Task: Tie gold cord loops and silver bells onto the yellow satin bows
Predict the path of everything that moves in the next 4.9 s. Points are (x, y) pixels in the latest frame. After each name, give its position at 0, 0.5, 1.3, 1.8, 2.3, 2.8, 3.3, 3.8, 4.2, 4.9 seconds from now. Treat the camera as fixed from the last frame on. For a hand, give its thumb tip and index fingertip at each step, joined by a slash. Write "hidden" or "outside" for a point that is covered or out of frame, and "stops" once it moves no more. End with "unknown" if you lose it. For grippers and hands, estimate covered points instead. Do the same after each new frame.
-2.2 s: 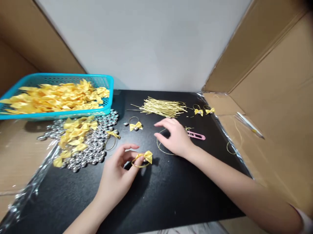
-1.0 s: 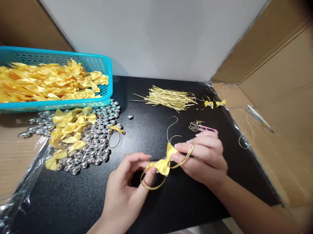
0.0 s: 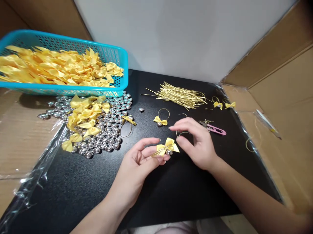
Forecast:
yellow satin bow with gold loop and bell: (168, 148) (167, 151) (177, 147) (185, 138) (186, 136) (190, 138) (187, 139) (190, 138) (189, 138) (186, 143)
yellow satin bow with gold loop and bell: (129, 120) (129, 120) (130, 121) (166, 127) (177, 141) (178, 143) (163, 124) (137, 114) stops
left hand: (166, 154)/(159, 141) (165, 151)/(161, 142) (126, 123)/(131, 121) (166, 128)/(158, 134) (177, 141)/(171, 147) (177, 141)/(174, 146) (162, 131)/(158, 134) (140, 120)/(134, 122) (151, 122)/(150, 115) (175, 145)/(182, 144)
right hand: (174, 137)/(169, 132) (173, 149)/(168, 149) (180, 140)/(179, 148) (189, 132)/(185, 137) (191, 131)/(189, 133) (192, 132)/(192, 134) (192, 133)/(191, 134) (193, 132)/(194, 134) (192, 132)/(193, 133) (185, 137)/(188, 137)

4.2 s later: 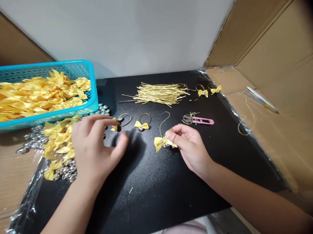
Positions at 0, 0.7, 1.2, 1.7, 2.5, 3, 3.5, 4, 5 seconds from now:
yellow satin bow with gold loop and bell: (164, 142) (163, 147) (160, 148) (155, 143) (154, 144) (153, 140) (154, 145) stops
left hand: (126, 132)/(123, 126) (154, 151)/(158, 150) (153, 146)/(154, 148) (149, 153)/(151, 152) (150, 145)/(144, 144) (152, 146)/(145, 139) (150, 145)/(149, 146) (156, 148)/(158, 151) (142, 139)/(152, 148)
right hand: (165, 135)/(169, 135) (158, 143)/(165, 140) (160, 141)/(164, 143) (157, 153)/(158, 153) (172, 136)/(167, 144) (165, 139)/(165, 129) (164, 149)/(152, 151) (158, 150)/(156, 146) (156, 144)/(158, 144)

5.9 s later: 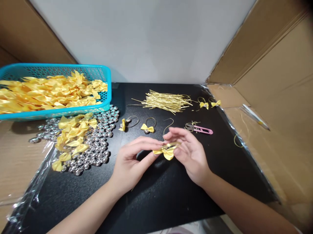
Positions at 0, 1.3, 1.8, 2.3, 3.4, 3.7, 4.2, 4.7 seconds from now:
yellow satin bow with gold loop and bell: (166, 151) (163, 150) (156, 150) hidden (216, 115) stops
yellow satin bow with gold loop and bell: (216, 103) (216, 103) (216, 103) (216, 103) (171, 148) (165, 139) (171, 146) (174, 149)
left hand: (158, 153)/(165, 151) (156, 153)/(161, 148) (159, 145)/(154, 144) (155, 143)/(151, 142) (173, 150)/(171, 151) (170, 143)/(165, 145) (175, 150)/(173, 145) (174, 154)/(177, 154)
right hand: (170, 151)/(169, 133) (163, 148)/(163, 148) (160, 147)/(159, 149) unknown

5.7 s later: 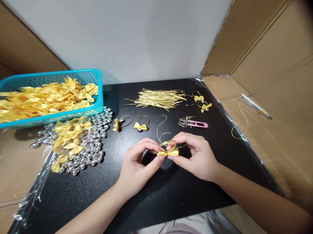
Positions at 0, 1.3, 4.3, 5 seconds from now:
left hand: (163, 155)/(164, 154) (160, 158)/(167, 161) (123, 92)/(118, 79) unknown

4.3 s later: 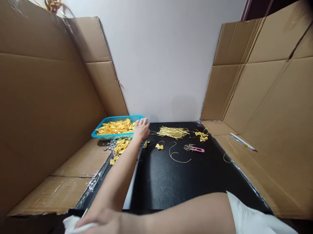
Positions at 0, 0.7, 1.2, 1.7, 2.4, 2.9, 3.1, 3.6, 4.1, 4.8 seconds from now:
yellow satin bow: hidden hidden hidden hidden (129, 135) (175, 148) (175, 150) (175, 151) (174, 149) (172, 153)

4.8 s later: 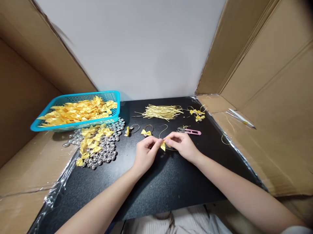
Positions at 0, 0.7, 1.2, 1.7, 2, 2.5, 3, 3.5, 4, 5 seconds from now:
yellow satin bow: (163, 145) (157, 135) (150, 135) (153, 136) (156, 137) (160, 140) (161, 140) (162, 139) (162, 140) (166, 143)
left hand: (163, 140)/(162, 148) (157, 134)/(157, 134) (150, 133)/(152, 131) (152, 135)/(155, 131) (156, 137)/(159, 133) (164, 142)/(162, 133) (164, 142)/(164, 137) (162, 139)/(163, 141) (162, 140)/(161, 140) (165, 144)/(166, 142)
right hand: (163, 141)/(164, 142) (165, 125)/(164, 125) (159, 124)/(159, 120) unknown

